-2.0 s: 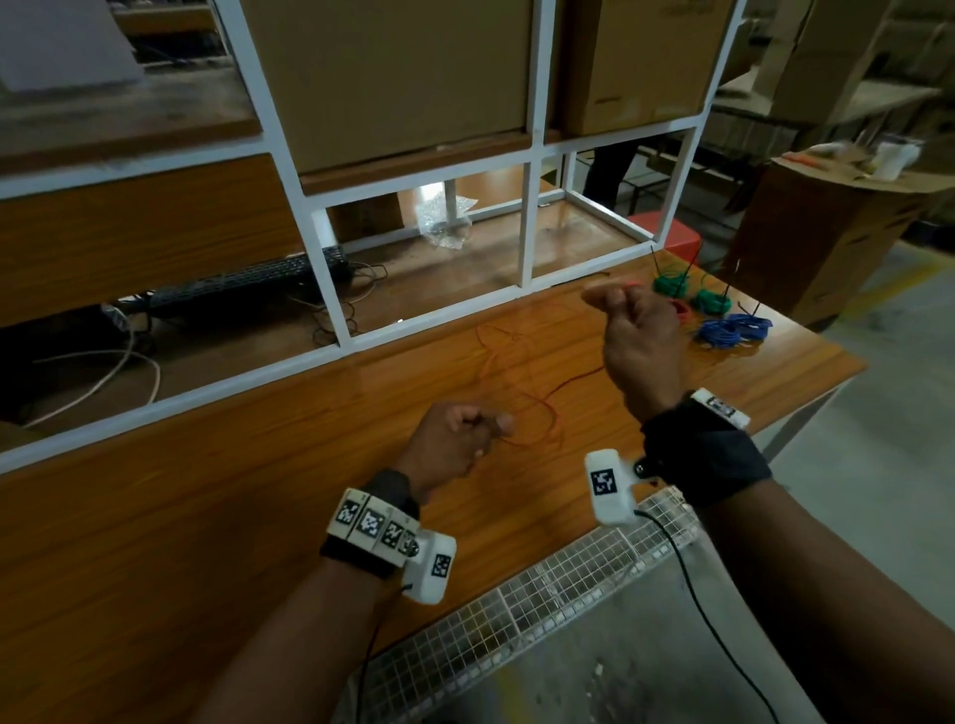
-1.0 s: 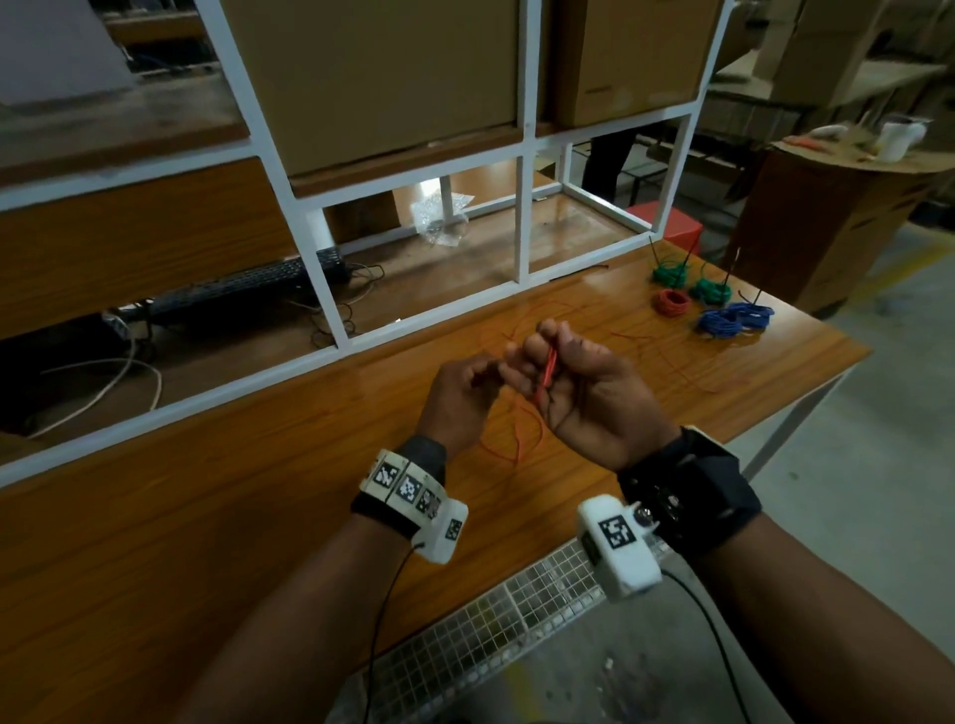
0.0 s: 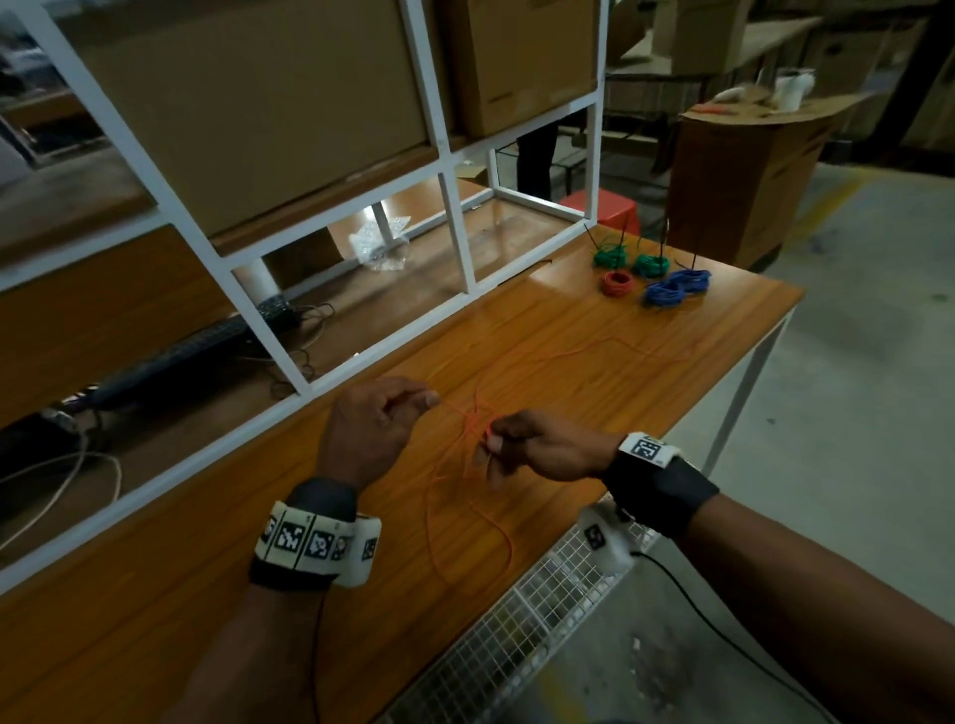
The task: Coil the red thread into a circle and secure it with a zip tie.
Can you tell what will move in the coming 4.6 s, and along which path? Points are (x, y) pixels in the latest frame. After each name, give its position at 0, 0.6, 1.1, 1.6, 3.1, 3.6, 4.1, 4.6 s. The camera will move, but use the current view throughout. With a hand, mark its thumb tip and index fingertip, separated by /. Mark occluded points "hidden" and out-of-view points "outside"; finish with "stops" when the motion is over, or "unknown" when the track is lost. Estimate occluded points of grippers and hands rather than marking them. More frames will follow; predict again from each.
red thread: (477, 440) (477, 342) (522, 366) (475, 413) (512, 341) (529, 316) (526, 417) (545, 311)
left hand: (432, 394)/(430, 385) (477, 385)/(491, 397) (460, 416)/(466, 411) (451, 347)/(450, 349) (475, 334)/(492, 339) (504, 394)/(509, 389) (504, 380)/(499, 376) (494, 360)/(499, 360)
right hand: (489, 438)/(486, 461) (487, 292)/(461, 298) (515, 396)/(506, 401) (472, 381)/(456, 426) (508, 292)/(488, 306) (519, 347)/(514, 354) (514, 402)/(514, 437) (562, 274)/(535, 273)

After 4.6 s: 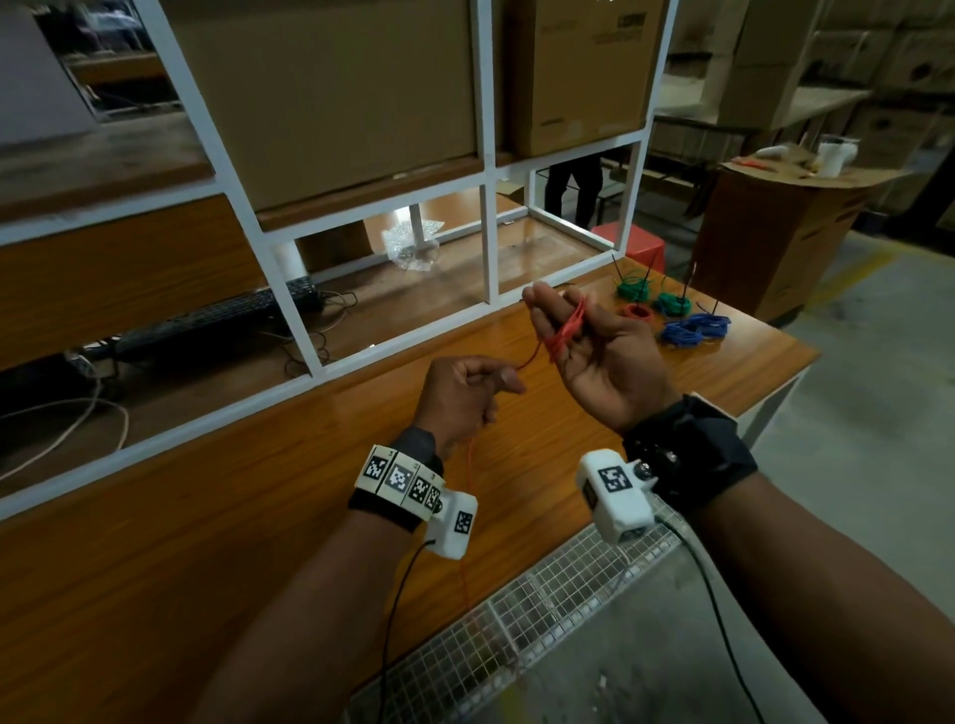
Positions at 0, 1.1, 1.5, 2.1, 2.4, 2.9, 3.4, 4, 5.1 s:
red thread: (567, 328) (562, 350) (558, 418) (552, 418) (595, 325) (561, 461) (590, 360) (578, 486) (579, 503)
left hand: (509, 369)/(514, 369) (536, 381)/(545, 393) (539, 423)/(533, 429) (529, 426)/(540, 423) (553, 437)/(563, 459) (539, 412)/(535, 422) (572, 424)/(592, 436) (555, 422)/(554, 431) (553, 434)/(544, 444)
right hand: (589, 296)/(563, 291) (570, 318)/(545, 330) (549, 420)/(556, 448) (553, 391)/(532, 419) (581, 329)/(552, 344) (552, 485)/(556, 507) (593, 332)/(563, 345) (582, 506)/(586, 530) (569, 498)/(577, 548)

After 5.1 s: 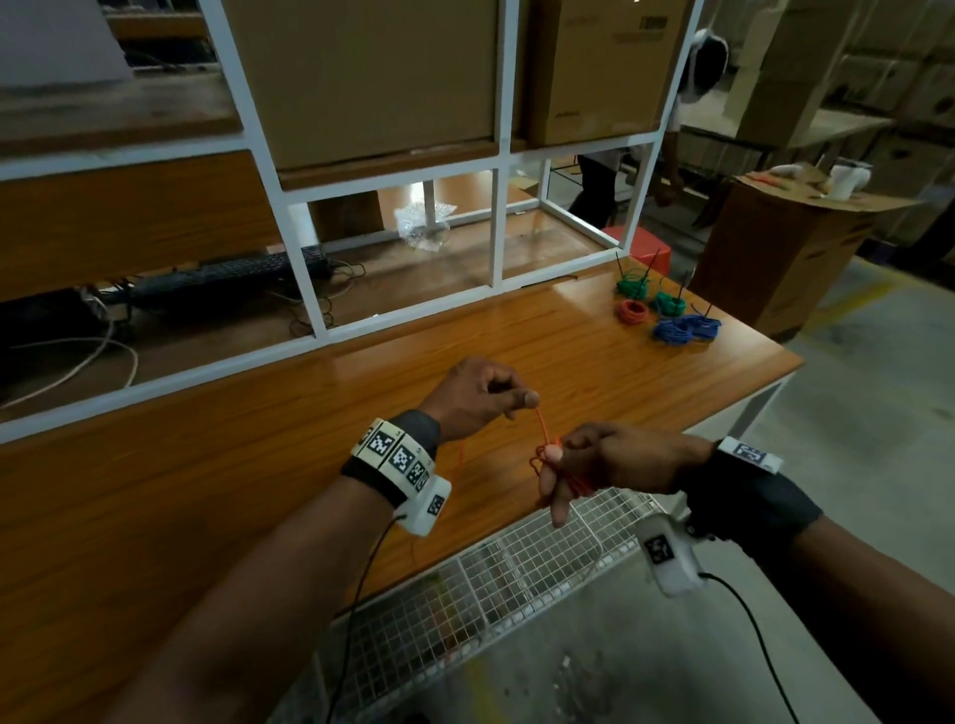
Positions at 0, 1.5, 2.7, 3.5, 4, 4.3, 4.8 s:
red thread: (552, 457) (584, 367) (572, 381) (549, 398) (539, 401) (501, 383) (488, 352)
left hand: (535, 395)/(526, 404) (551, 415)/(564, 419) (565, 420)/(556, 422) (558, 386)/(557, 371) (534, 376)/(532, 375) (499, 361)/(498, 362) (485, 327)/(476, 328)
right hand: (543, 448)/(546, 495) (600, 327)/(564, 337) (554, 369)/(551, 416) (552, 342)/(523, 396) (548, 351)/(534, 393) (513, 383)/(521, 363) (498, 347)/(500, 334)

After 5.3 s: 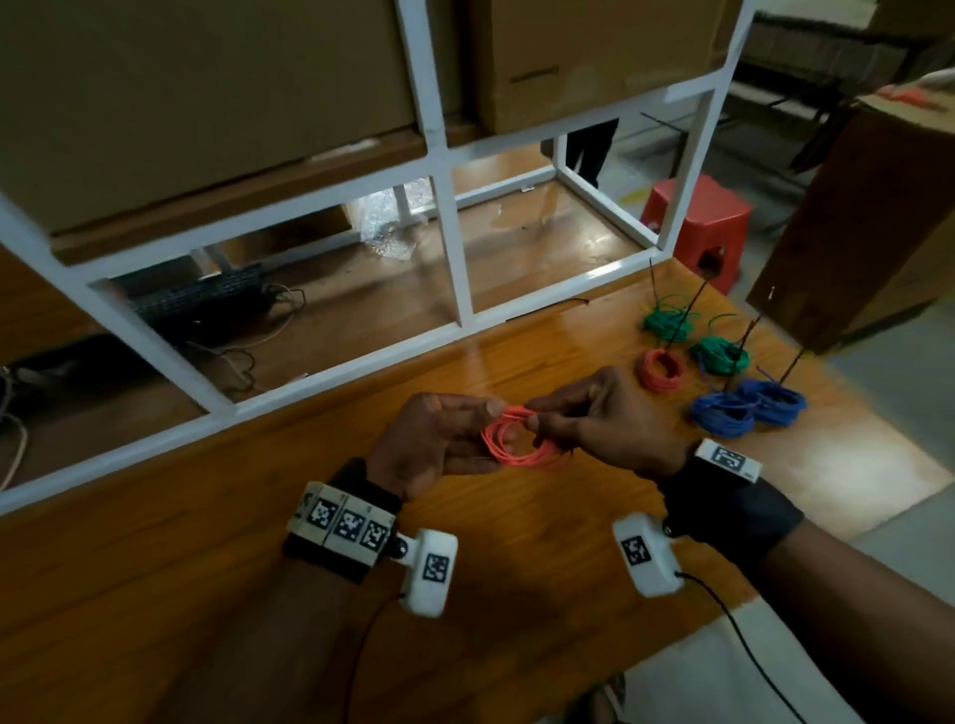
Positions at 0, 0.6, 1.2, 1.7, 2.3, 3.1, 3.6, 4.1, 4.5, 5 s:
red thread: (521, 436) (519, 363) (510, 339) (467, 369) (427, 396) (444, 410) (448, 405) (445, 416) stops
black zip tie: (548, 306) (548, 306) (544, 305) (522, 315) (446, 428) (437, 416) (426, 373) (428, 380) (434, 381) (440, 384)
left hand: (502, 405)/(508, 414) (505, 348)/(506, 353) (493, 331)/(491, 330) (456, 361)/(449, 358) (413, 384)/(402, 373) (426, 397)/(402, 376) (428, 392)/(417, 373) stops
right hand: (534, 418)/(527, 408) (561, 304)/(567, 321) (574, 303)/(589, 302) (553, 356)/(550, 367) (489, 460)/(483, 470) (481, 461)/(476, 466) (482, 418)/(479, 400) (452, 382)/(460, 350) (453, 371)/(459, 350) (446, 378)/(455, 366)

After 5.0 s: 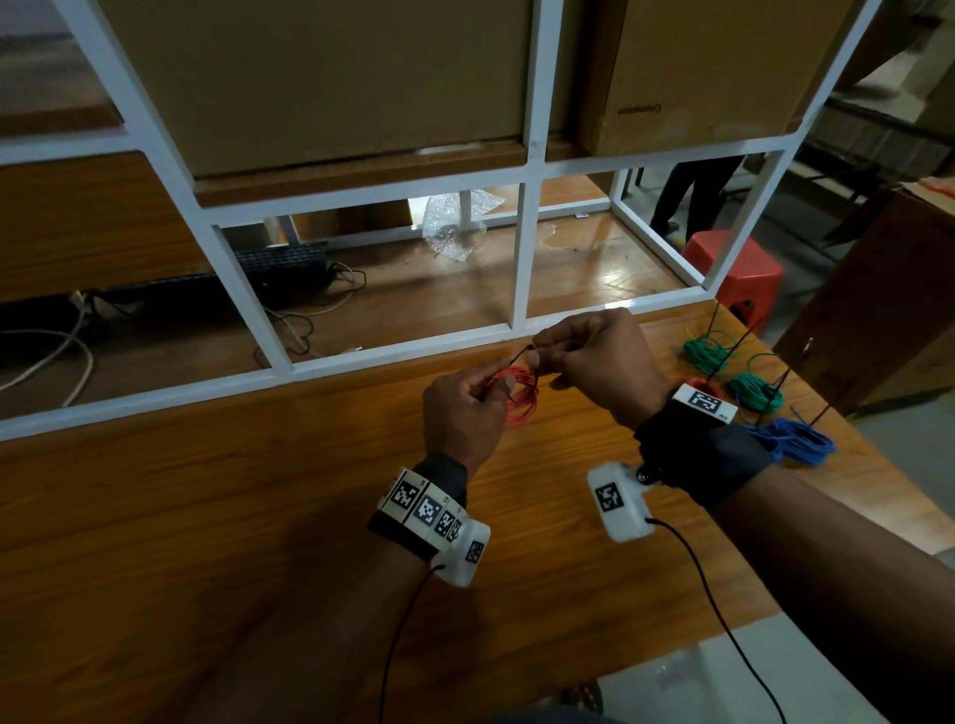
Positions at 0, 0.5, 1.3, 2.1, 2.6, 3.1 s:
red thread: (515, 396) (509, 392) (536, 413) (564, 462) (552, 443) (646, 437)
black zip tie: (522, 361) (516, 377) (549, 373) (591, 421) (563, 382) (642, 382)
left hand: (508, 374)/(502, 352) (503, 372)/(501, 351) (530, 396)/(538, 370) (574, 438)/(584, 426) (545, 420)/(547, 408) (635, 411)/(637, 405)
right hand: (532, 356)/(539, 347) (520, 364)/(522, 365) (561, 336)/(559, 340) (601, 354)/(599, 351) (606, 358)/(601, 364) (663, 424)/(682, 411)

